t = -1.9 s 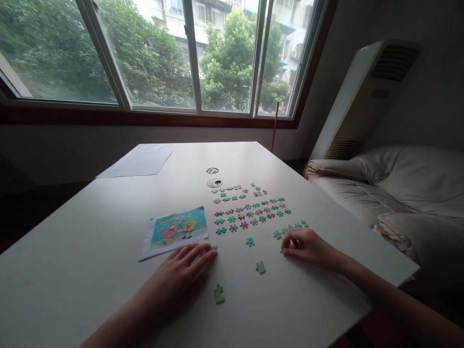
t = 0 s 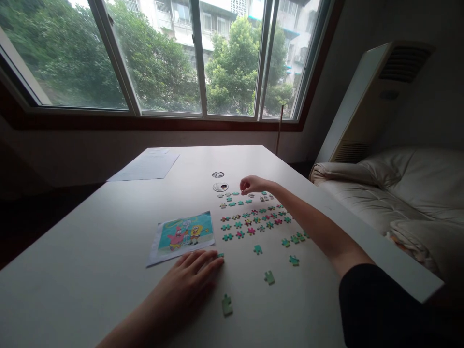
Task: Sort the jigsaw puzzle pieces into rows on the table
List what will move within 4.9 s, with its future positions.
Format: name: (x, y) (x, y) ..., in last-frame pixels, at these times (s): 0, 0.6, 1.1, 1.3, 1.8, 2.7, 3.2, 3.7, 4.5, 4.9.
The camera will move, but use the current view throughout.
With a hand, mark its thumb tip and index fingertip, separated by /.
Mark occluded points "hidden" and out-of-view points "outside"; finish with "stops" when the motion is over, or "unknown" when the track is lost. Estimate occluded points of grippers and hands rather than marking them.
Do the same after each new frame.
green corner puzzle piece: (220, 255) (220, 255) (220, 255) (220, 255) (222, 255) (229, 266) stops
green edge puzzle piece: (286, 243) (286, 243) (286, 243) (286, 243) (286, 243) (286, 243) (286, 243) (286, 243) (286, 240) (272, 235)
green and pale puzzle piece: (243, 191) (304, 252) (306, 258) stops
green puzzle piece: hidden hidden (316, 234) (318, 247) (313, 253) stops
right hand: (243, 196)/(242, 193) (307, 258)/(304, 252) (319, 239)/(314, 234) (321, 255)/(317, 250) (314, 238)/(305, 237) (314, 234)/(305, 233) (309, 237)/(303, 235) (291, 249)/(283, 241) (290, 250)/(284, 243) (273, 241)/(274, 237)

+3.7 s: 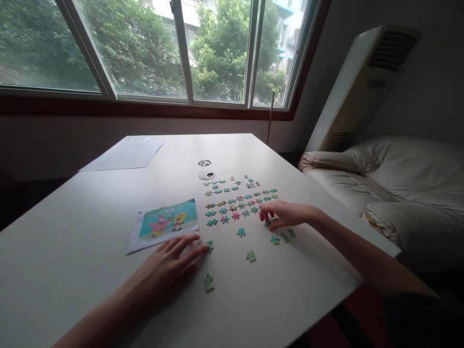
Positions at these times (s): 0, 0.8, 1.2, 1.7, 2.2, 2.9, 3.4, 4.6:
green edge puzzle piece: (268, 223) (268, 222) (253, 218) (215, 239) (215, 242) stops
left hand: (192, 262)/(209, 248) (192, 263)/(209, 248) (193, 263)/(209, 249) (192, 264)/(208, 250) (193, 264)/(208, 250) (194, 264)/(209, 250) (196, 264)/(211, 248) (196, 279)/(212, 252)
right hand: (271, 230)/(264, 223) (271, 231)/(265, 225) (253, 223)/(255, 219) (214, 240)/(212, 238) (215, 241)/(220, 241) (219, 249)/(218, 243) (218, 248)/(216, 244) (296, 217)/(291, 212)

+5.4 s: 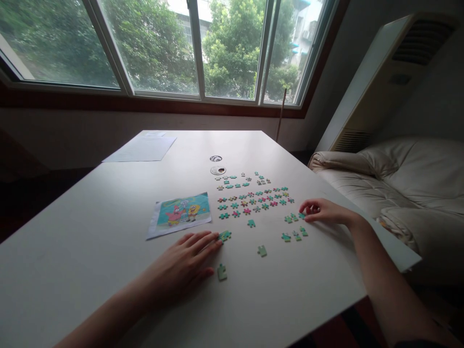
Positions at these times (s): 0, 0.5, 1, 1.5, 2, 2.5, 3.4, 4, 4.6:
green edge puzzle piece: (294, 217) (294, 217) (294, 217) (295, 216) (283, 212) (243, 221) (231, 235) stops
right hand: (306, 221)/(301, 215) (307, 221)/(302, 215) (304, 219)/(299, 212) (296, 223)/(293, 215) (284, 217)/(280, 214) (245, 221)/(235, 217) (234, 230)/(232, 230) (235, 235)/(231, 231) (235, 235)/(232, 232)

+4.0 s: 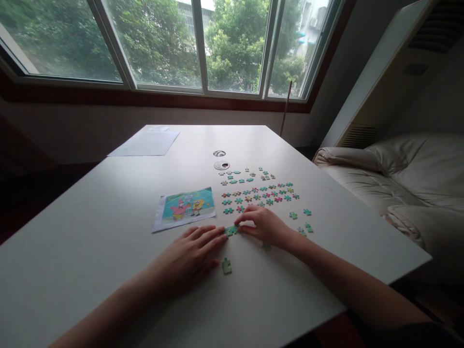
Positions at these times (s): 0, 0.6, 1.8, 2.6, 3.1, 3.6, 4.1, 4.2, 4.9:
green edge puzzle piece: (294, 216) (294, 216) (294, 216) (294, 216) (294, 216) (294, 216) (293, 214) (292, 213) (265, 213)
right hand: (240, 229)/(236, 225) (240, 230)/(237, 226) (285, 205)/(282, 205) (304, 213)/(303, 211) (304, 212)/(302, 211) (301, 210)/(299, 210) (295, 219)/(291, 214) (294, 219)/(291, 213) (266, 217)/(264, 217)

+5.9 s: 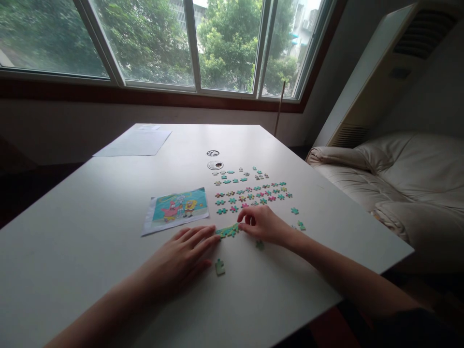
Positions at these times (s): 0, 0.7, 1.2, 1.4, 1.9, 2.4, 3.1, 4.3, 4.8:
green corner puzzle piece: (220, 234) (220, 234) (220, 234) (219, 232) (212, 228) stops
teal puzzle piece: (284, 232) (284, 232) (284, 232) (284, 232) (284, 232) (284, 232) (285, 231) (276, 218) (278, 220)
left hand: (208, 260)/(222, 241) (207, 259)/(221, 240) (208, 259)/(221, 241) (207, 256)/(219, 238) (199, 249)/(212, 232) stops
right hand: (241, 226)/(239, 225) (239, 232)/(238, 228) (238, 232)/(237, 227) (251, 211)/(250, 210) (293, 195)/(292, 196) (299, 207)/(299, 206) (293, 240)/(286, 226) (272, 220)/(283, 220) (303, 233)/(295, 225)

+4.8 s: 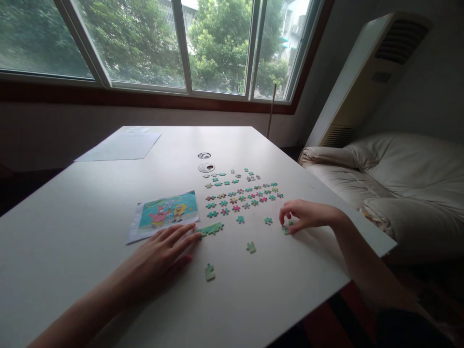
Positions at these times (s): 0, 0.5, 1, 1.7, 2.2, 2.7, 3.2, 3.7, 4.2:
green and pale puzzle piece: (286, 229) (264, 227) (266, 227) (267, 226) (249, 224) (227, 226) stops
right hand: (292, 234)/(285, 225) (268, 234)/(274, 231) (286, 211)/(285, 209) (271, 233)/(263, 227) (253, 232)/(253, 227) (228, 229)/(226, 226) (228, 228)/(226, 226) (262, 208)/(262, 209) (271, 226)/(270, 219)

